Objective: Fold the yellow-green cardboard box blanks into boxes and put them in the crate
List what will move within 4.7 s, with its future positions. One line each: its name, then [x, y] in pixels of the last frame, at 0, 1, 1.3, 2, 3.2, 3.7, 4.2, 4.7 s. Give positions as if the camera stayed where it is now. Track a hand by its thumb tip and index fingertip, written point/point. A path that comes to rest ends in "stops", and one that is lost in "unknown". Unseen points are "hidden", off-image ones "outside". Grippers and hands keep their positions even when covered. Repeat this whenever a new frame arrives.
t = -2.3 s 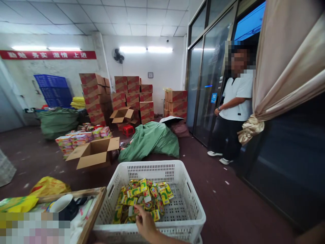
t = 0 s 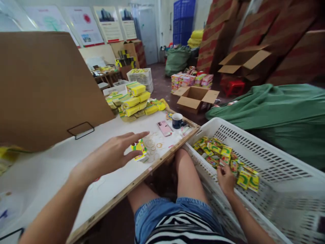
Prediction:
yellow-green cardboard box: [139, 148] [170, 148] [170, 153] [173, 151] [175, 159] [171, 156] [176, 158] [175, 157]
left hand: [142, 145]/[142, 130] [164, 168]/[165, 159] [163, 155]/[167, 150] [170, 159]/[171, 156] [171, 166]/[168, 158] [168, 162]/[163, 156] [172, 167]/[168, 160] [172, 164]/[169, 156]
right hand: [219, 166]/[221, 160] [171, 155]/[169, 156] [172, 159]/[171, 156] [173, 160]/[172, 165] [173, 152]/[172, 154] [173, 151]/[171, 146] [176, 156]/[175, 160] [179, 155]/[174, 156]

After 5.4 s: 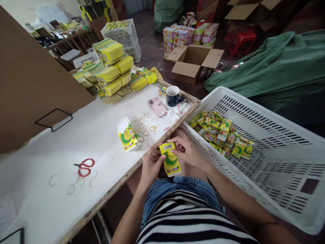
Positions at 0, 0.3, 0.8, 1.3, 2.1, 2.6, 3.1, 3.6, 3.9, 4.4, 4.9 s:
yellow-green cardboard box: [170, 159] [177, 160] hidden hidden hidden hidden hidden hidden hidden hidden hidden
yellow-green cardboard box: [127, 136] [127, 136] [126, 136] [160, 145] [162, 165] [159, 161] [169, 161] [176, 172] [176, 163] [175, 156] [177, 157]
left hand: [167, 155]/[162, 144] [172, 157]/[170, 145] [129, 150]/[131, 147] [160, 171]/[165, 165] [157, 165]/[163, 151] [156, 152]/[157, 147] [163, 160]/[156, 140] [171, 166]/[167, 151] [172, 160]/[168, 142] [173, 155]/[170, 140] [175, 155]/[171, 140]
right hand: [171, 150]/[168, 143] [179, 147]/[178, 145] [183, 143]/[181, 140] [166, 147]/[165, 150] [164, 159]/[158, 159] [163, 155]/[163, 159] [173, 154]/[169, 139] [177, 152]/[175, 153] [183, 143]/[179, 135] [177, 148]/[173, 139] [177, 146]/[173, 140]

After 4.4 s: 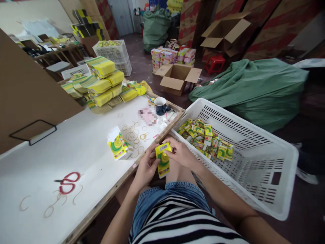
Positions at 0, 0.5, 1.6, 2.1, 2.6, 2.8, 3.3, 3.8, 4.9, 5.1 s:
yellow-green cardboard box: [117, 144] [117, 144] [146, 144] [151, 157] [155, 154] [156, 155] [164, 168] [163, 161] hidden hidden
left hand: [162, 159]/[160, 146] [164, 159]/[160, 146] [146, 169]/[151, 162] [145, 159]/[153, 152] [152, 154]/[151, 148] [154, 155]/[142, 144] [162, 166]/[157, 156] [161, 160]/[159, 150] [121, 161]/[120, 153] [118, 160]/[122, 156]
right hand: [165, 153]/[161, 145] [166, 151]/[162, 146] [153, 151]/[152, 154] [158, 158]/[158, 158] [159, 157]/[160, 161] [160, 156]/[161, 158] [164, 153]/[161, 157] [169, 150]/[163, 147] [185, 137]/[184, 137] [168, 148]/[166, 148]

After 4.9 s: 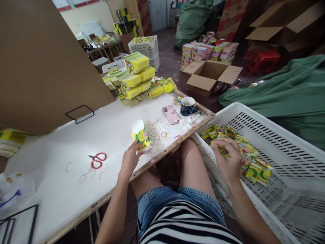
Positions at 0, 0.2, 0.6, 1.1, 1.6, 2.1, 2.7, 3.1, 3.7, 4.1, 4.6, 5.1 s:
yellow-green cardboard box: [141, 137] [141, 135] [141, 136] [139, 134] [147, 136] [163, 152] [170, 149] [172, 158] [177, 162] [179, 160] [182, 162] hidden
left hand: [143, 150]/[143, 143] [140, 149]/[143, 146] [143, 147]/[143, 144] [145, 149]/[145, 141] [154, 152]/[156, 146] [159, 151]/[166, 146] [166, 147]/[163, 143] [170, 157]/[166, 142] [175, 159]/[174, 148] [179, 158]/[178, 146] [180, 159]/[178, 147] [143, 147]/[145, 144]
right hand: [216, 143]/[215, 142] [193, 149]/[190, 149] [172, 158]/[170, 161] [147, 139]/[145, 133] [156, 137]/[156, 138] [170, 149]/[170, 149] [175, 149]/[174, 151] [177, 154]/[173, 142] [185, 150]/[178, 149] [181, 155]/[179, 147] [183, 151]/[181, 148] [198, 146]/[197, 145]

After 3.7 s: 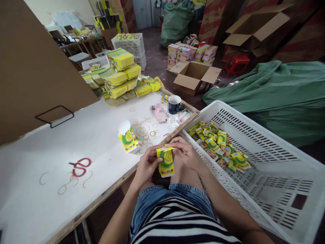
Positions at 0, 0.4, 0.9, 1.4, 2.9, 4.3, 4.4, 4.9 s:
yellow-green cardboard box: [128, 138] [128, 138] [128, 138] [128, 138] [166, 153] [170, 161] [169, 161] [171, 149]
left hand: [164, 159]/[162, 148] [167, 158]/[166, 146] [169, 158]/[166, 146] [131, 149]/[133, 146] [163, 155]/[154, 144] [169, 159]/[167, 147] [169, 159]/[166, 146] [169, 149]/[164, 138]
right hand: [172, 149]/[166, 148] [169, 154]/[167, 146] [171, 150]/[169, 147] [185, 144]/[183, 143] [169, 154]/[170, 152] [173, 156]/[170, 147] [173, 154]/[169, 147] [190, 158]/[181, 149]

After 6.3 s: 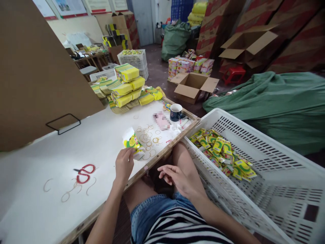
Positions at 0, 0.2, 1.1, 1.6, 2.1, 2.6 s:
yellow-green cardboard box: [132, 142] [163, 153] [168, 161] [169, 158] [176, 172] [177, 167]
left hand: [133, 152]/[136, 151] [158, 177]/[163, 173] [166, 161]/[171, 156] [169, 159]/[159, 146] [175, 169]/[171, 158] [176, 165]/[171, 151]
right hand: [163, 167]/[159, 170] [170, 158]/[165, 163] [171, 160]/[171, 158] [173, 159]/[174, 152] [180, 158]/[173, 160] [181, 153]/[176, 148]

